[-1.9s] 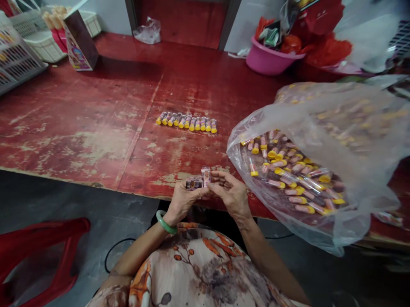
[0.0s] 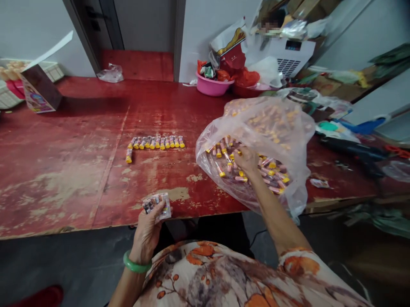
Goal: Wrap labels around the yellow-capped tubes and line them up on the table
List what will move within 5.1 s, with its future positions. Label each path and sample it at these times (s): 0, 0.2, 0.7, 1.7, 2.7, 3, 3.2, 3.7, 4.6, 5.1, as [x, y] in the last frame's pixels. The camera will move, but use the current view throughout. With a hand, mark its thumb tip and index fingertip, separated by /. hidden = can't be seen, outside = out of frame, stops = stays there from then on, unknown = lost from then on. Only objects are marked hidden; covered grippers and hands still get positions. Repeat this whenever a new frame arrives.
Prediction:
stack of printed label sleeves: [157, 206] [164, 205] [155, 205] [149, 205] [152, 207] [154, 209] [154, 209] [151, 209] [132, 209] [154, 201]
yellow-capped tube: hidden [241, 164] [180, 224] [176, 209] [169, 202] [171, 201] [171, 202] [167, 200] [148, 169] [141, 157]
left hand: [165, 201]/[162, 200] [172, 199]/[169, 197] [166, 202]/[166, 199] [155, 198]/[155, 199] [165, 206]/[167, 202] [168, 208]/[169, 203] [168, 209]/[169, 203] [164, 208]/[166, 205] [136, 198]/[142, 200] [162, 197]/[163, 198]
right hand: [237, 153]/[234, 150] [237, 162]/[231, 159] [172, 209]/[174, 213] [183, 213]/[177, 206] [170, 214]/[168, 202] [178, 212]/[168, 206] [179, 212]/[168, 207] [174, 214]/[164, 206] unknown

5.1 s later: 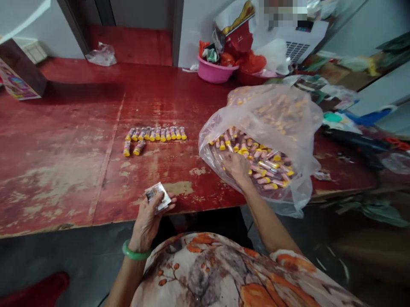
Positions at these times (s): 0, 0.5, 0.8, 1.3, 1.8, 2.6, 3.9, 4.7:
stack of printed label sleeves: [158, 196] [170, 194] [169, 194] [160, 201] [155, 200] [153, 203] [156, 206] [156, 205]
yellow-capped tube: hidden [210, 182] [192, 187] [183, 191] [186, 194] [181, 210] [170, 200] [169, 198]
left hand: [166, 193]/[167, 193] [180, 190]/[176, 189] [180, 191]/[176, 188] [172, 199]/[168, 193] [166, 198]/[161, 193] [163, 198]/[163, 197] [169, 201]/[169, 199] [169, 200]/[171, 199]
right hand: [221, 156]/[223, 156] [211, 179]/[202, 177] [182, 194]/[187, 190] [176, 200]/[178, 193] [184, 198]/[180, 193] [182, 215]/[178, 202] [181, 210]/[172, 209] [180, 209]/[172, 209]

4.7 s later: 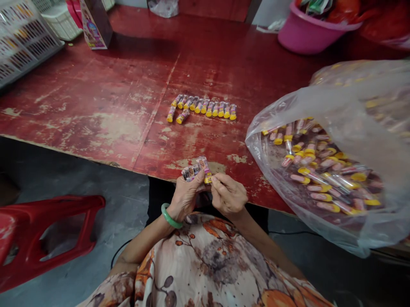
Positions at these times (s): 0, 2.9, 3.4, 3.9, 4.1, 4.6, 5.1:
stack of printed label sleeves: [191, 171] hidden [178, 154] [203, 161] [197, 165] [182, 161] [179, 160]
yellow-capped tube: [205, 170] [182, 113] stops
yellow-capped tube: hidden hidden hidden hidden [229, 160] [215, 159] [213, 177]
right hand: [213, 183]/[206, 180] [237, 167]/[232, 167] [317, 151]/[316, 151] unknown

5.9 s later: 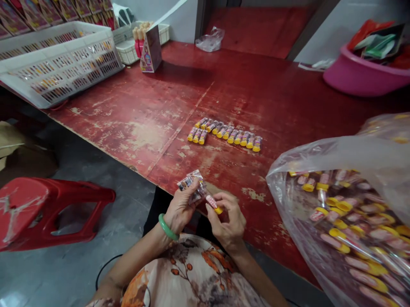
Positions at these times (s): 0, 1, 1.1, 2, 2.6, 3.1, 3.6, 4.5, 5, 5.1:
stack of printed label sleeves: [189, 181] [188, 184] [189, 185] [196, 196] [187, 180] [189, 189] [199, 188] [204, 191] [189, 188] [189, 188]
yellow-capped tube: [211, 200] [204, 191] [206, 190] [210, 192] [210, 163] [211, 137] stops
yellow-capped tube: hidden hidden hidden hidden hidden hidden hidden [271, 202] [223, 216] [221, 215]
left hand: [199, 179]/[197, 182] [203, 184]/[202, 186] [204, 186]/[204, 187] [213, 199]/[212, 197] [199, 178]/[201, 181] [196, 186]/[198, 185] [210, 189]/[208, 187] [212, 191]/[208, 187] [201, 188]/[197, 187] [200, 188]/[197, 187]
right hand: [211, 206]/[216, 203] [209, 209]/[209, 194] [214, 208]/[212, 193] [217, 208]/[211, 200] [210, 162]/[212, 160] [232, 147]/[234, 147] [305, 174]/[308, 176] [271, 211]/[266, 202] [225, 221]/[220, 212] [224, 220]/[219, 211]

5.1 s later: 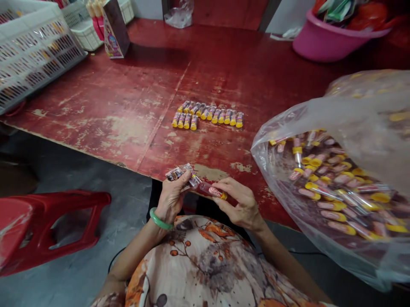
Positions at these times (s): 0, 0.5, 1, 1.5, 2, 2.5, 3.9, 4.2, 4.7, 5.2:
stack of printed label sleeves: [180, 173] [182, 174] [185, 175] [189, 179] [188, 181] [189, 181] [187, 173] [195, 174] [195, 169] [189, 169]
yellow-capped tube: [213, 190] [210, 188] [204, 184] [205, 182] [203, 181] [203, 179] [199, 122] stops
yellow-capped tube: hidden hidden hidden hidden hidden hidden hidden hidden [239, 177] [229, 184]
left hand: [191, 171]/[189, 171] [194, 173]/[191, 173] [202, 179]/[198, 178] [206, 187]/[204, 179] [207, 189]/[205, 180] [206, 187]/[205, 179] [195, 170]/[196, 169] [206, 173]/[203, 171] [207, 169]/[202, 166] [202, 165]/[198, 166]
right hand: [217, 195]/[211, 188] [217, 195]/[208, 186] [203, 193]/[204, 181] [217, 193]/[211, 183] [214, 192]/[208, 187] [213, 192]/[206, 186] [283, 140]/[280, 137] [281, 148]/[284, 141] [237, 178]/[232, 163] [226, 190]/[230, 182]

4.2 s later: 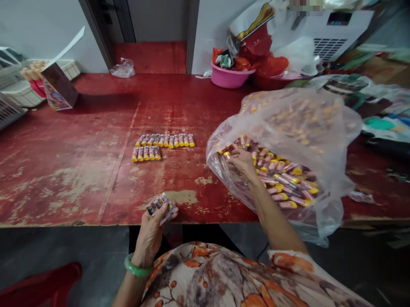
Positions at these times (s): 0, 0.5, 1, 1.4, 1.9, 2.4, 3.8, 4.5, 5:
stack of printed label sleeves: [161, 207] [160, 203] [152, 206] [154, 206] [151, 209] [153, 212] [155, 205] [157, 207] [161, 207]
yellow-capped tube: hidden [192, 201] [183, 212] [178, 212] [166, 212] [162, 209] [166, 193] [165, 153] [165, 153]
left hand: [170, 203]/[169, 202] [169, 199]/[166, 196] [163, 198]/[161, 199] [161, 199]/[162, 202] [165, 206]/[165, 206] [168, 211]/[169, 204] [167, 201]/[167, 194] [166, 202]/[166, 200] [171, 205]/[169, 202]
right hand: [226, 159]/[226, 152] [195, 200]/[189, 186] [189, 216]/[189, 206] [184, 218]/[187, 208] [172, 219]/[173, 212] [179, 217]/[170, 210] [168, 190]/[170, 183] [222, 151]/[219, 149] [228, 158]/[226, 152]

